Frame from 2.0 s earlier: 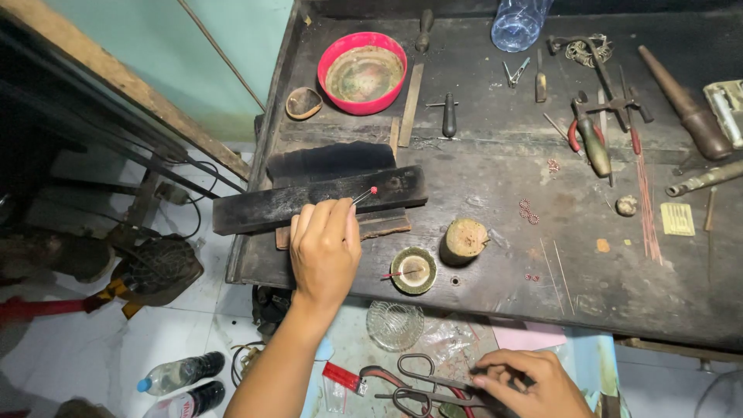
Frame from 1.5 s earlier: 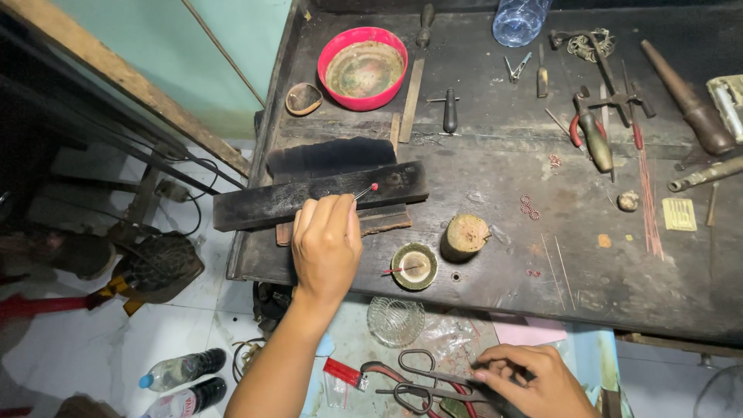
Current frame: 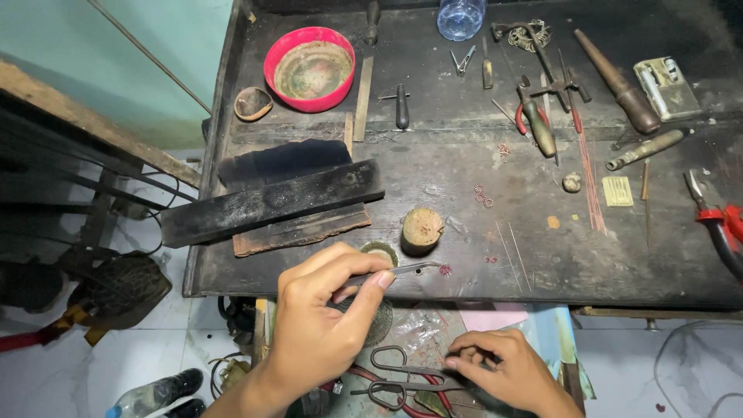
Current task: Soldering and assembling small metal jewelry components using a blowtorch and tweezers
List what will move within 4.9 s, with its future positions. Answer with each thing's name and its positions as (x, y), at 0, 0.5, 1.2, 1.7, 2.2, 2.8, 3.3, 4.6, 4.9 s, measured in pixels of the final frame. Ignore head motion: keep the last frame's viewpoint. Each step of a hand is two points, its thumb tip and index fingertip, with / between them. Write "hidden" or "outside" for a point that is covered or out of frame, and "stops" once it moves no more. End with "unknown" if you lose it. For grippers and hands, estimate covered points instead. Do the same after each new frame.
left hand: (386, 274)/(391, 274) (383, 276)/(383, 282) (386, 307)/(384, 306) (388, 302)/(384, 307) (376, 323)/(379, 294) (381, 280)/(384, 283) (344, 317)/(347, 325) (404, 366)/(404, 356) (382, 315)/(387, 308)
right hand: (447, 363)/(452, 358) (447, 362)/(453, 358) (448, 361)/(453, 357) (447, 362)/(452, 355) (449, 364)/(453, 355) (454, 361)/(457, 353) (460, 363)/(458, 355) (517, 277)/(520, 264) (515, 297)/(519, 274)

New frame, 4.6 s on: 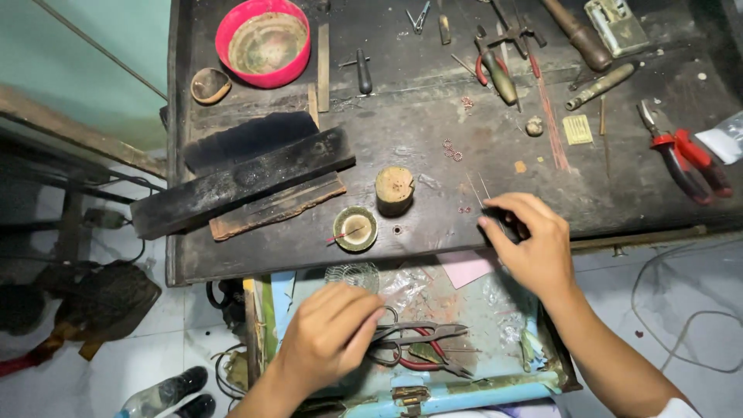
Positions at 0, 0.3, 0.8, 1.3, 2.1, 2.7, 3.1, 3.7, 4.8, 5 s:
small pliers with worn dark red handles: (350, 335) (350, 335) (350, 335) (350, 335) hidden hidden hidden (409, 260) (400, 267) (400, 268)
left hand: (383, 313)/(383, 305) (357, 269)/(360, 262) (331, 261)/(334, 252) (445, 357)/(436, 354) (352, 339)/(352, 318) (378, 333)/(376, 322) (360, 358)/(359, 359) (397, 279)/(409, 250) (383, 280)/(399, 257) (387, 283)/(396, 259)
right hand: (485, 221)/(486, 209) (485, 241)/(486, 219) (526, 220)/(520, 222) (453, 200)/(448, 180) (437, 206)/(441, 201) (426, 216)/(427, 212) (424, 224)/(427, 220) (434, 256)/(440, 226) (417, 271)/(411, 234) (415, 271)/(408, 238)

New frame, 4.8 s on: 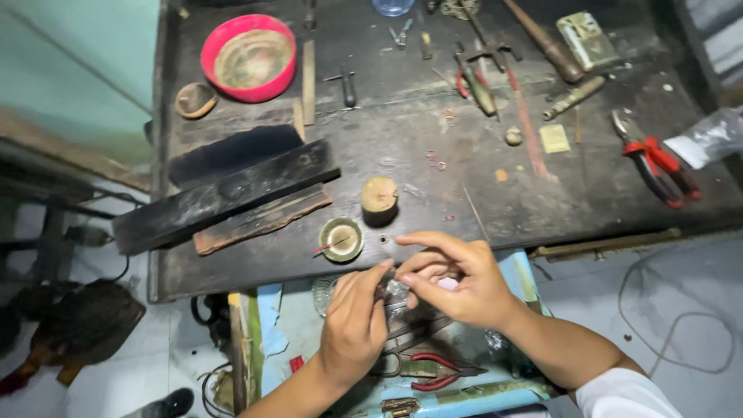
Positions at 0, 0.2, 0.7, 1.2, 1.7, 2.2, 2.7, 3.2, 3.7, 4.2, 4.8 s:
thin copper wire: hidden hidden (399, 286) (409, 291) (416, 303) (417, 312) (422, 319) (422, 327) (422, 335) stops
small pliers with worn dark red handles: (388, 276) (388, 278) (365, 286) (375, 296) (379, 306) (381, 313) (384, 318) (384, 339) (388, 358) (381, 359) (380, 360)
left hand: (371, 291)/(386, 266) (375, 294)/(383, 269) (369, 293)/(369, 278) (370, 305)/(372, 283) (370, 310)/(375, 289) (377, 312)/(380, 294) (382, 316)/(383, 299) (399, 334)/(388, 333) (393, 343)/(392, 354) (384, 348)/(374, 353) (385, 350)/(375, 355)
right hand: (404, 281)/(398, 244) (402, 280)/(395, 247) (375, 295)/(372, 274) (379, 293)/(379, 287) (383, 302)/(383, 298) (387, 314)/(385, 305) (386, 319)/(386, 311) (390, 349)/(384, 306) (388, 359)/(374, 313) (385, 369)/(388, 356) (386, 364)/(385, 361)

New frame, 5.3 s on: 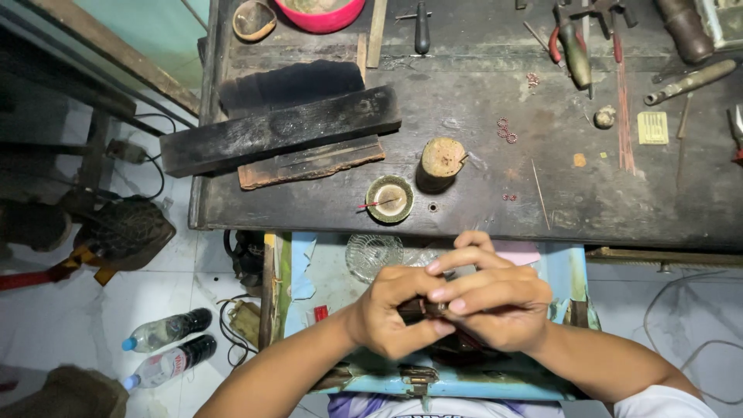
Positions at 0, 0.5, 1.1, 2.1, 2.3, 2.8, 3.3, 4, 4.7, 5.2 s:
thin copper wire: hidden hidden (469, 291) (499, 261) (509, 250) (441, 241) (437, 249) (433, 252) (432, 256) (440, 237)
small pliers with worn dark red handles: (420, 309) (431, 285) (423, 291) (460, 285) (453, 295) (436, 319) (436, 319) (436, 319) (436, 319) hidden
left hand: (450, 322)/(448, 301) (443, 297)/(453, 286) (435, 300)/(445, 297) (463, 298)/(460, 302) (466, 337)/(460, 327) (426, 268)/(442, 253) (394, 263)/(411, 249) (400, 265)/(415, 261) (412, 264)/(422, 261) (452, 296)/(419, 253)
right hand: (450, 318)/(453, 312) (456, 292)/(454, 284) (443, 298)/(447, 288) (469, 259)/(478, 257) (487, 248)/(494, 244) (459, 247)/(454, 244) (448, 258)/(460, 222) (450, 255)/(451, 250) (443, 259)/(446, 250) (470, 236)/(466, 234)

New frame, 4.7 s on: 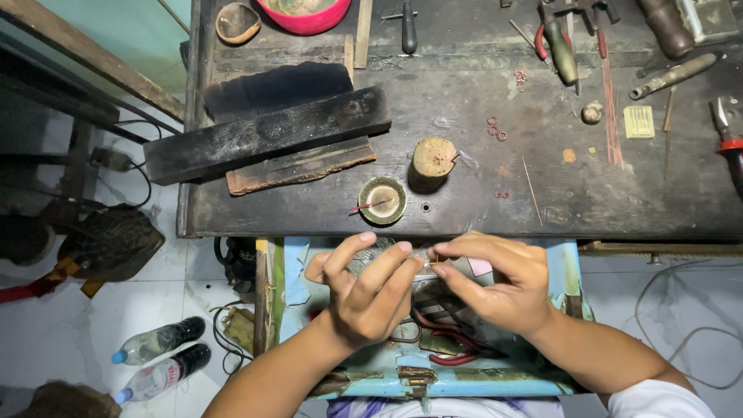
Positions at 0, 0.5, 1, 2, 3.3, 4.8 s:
thin copper wire: (426, 260) (434, 240) (447, 239) (475, 237) (463, 309) (486, 311)
small pliers with worn dark red handles: (430, 323) hidden hidden (432, 258) (416, 310) (425, 311)
left hand: (405, 269)/(416, 266) (447, 300)/(413, 257) (462, 343)/(461, 339) (432, 270)/(443, 253) (424, 310)/(428, 307) (433, 314)/(441, 308)
right hand: (437, 262)/(439, 254) (464, 239)/(459, 237) (478, 231)/(494, 206) (469, 256)/(488, 221) (435, 325)/(440, 307) (436, 320)/(442, 312)

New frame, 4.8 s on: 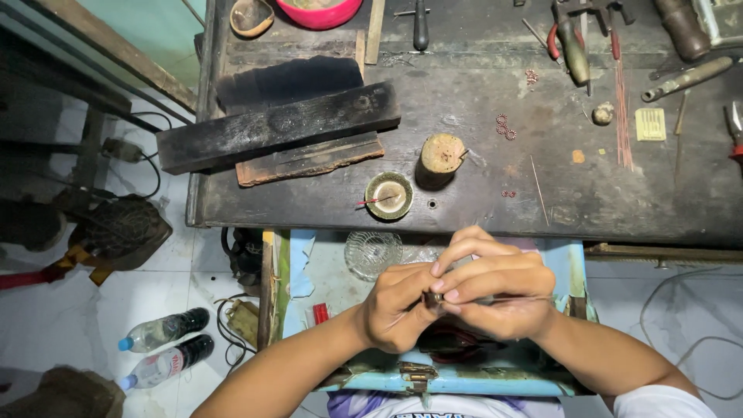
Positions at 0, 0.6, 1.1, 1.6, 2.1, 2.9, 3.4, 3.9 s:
thin copper wire: (493, 300) (478, 282) (476, 292) (476, 292) (453, 275) (441, 245) (450, 244) (438, 238)
small pliers with worn dark red handles: (432, 300) (431, 280) (428, 288) (428, 288) (440, 276) (432, 318) stops
left hand: (440, 302)/(448, 297) (441, 288)/(438, 295) (442, 295)/(446, 290) (441, 293)/(440, 292) (450, 291)/(457, 286) (420, 257)/(434, 245) (392, 263)/(421, 242) (412, 249)/(423, 238)
right hand: (444, 307)/(449, 299) (440, 286)/(446, 279) (442, 297)/(444, 290) (441, 295)/(445, 290) (456, 282)/(458, 276) (455, 252)/(448, 245) (451, 252)/(465, 235) (451, 247)/(459, 248)

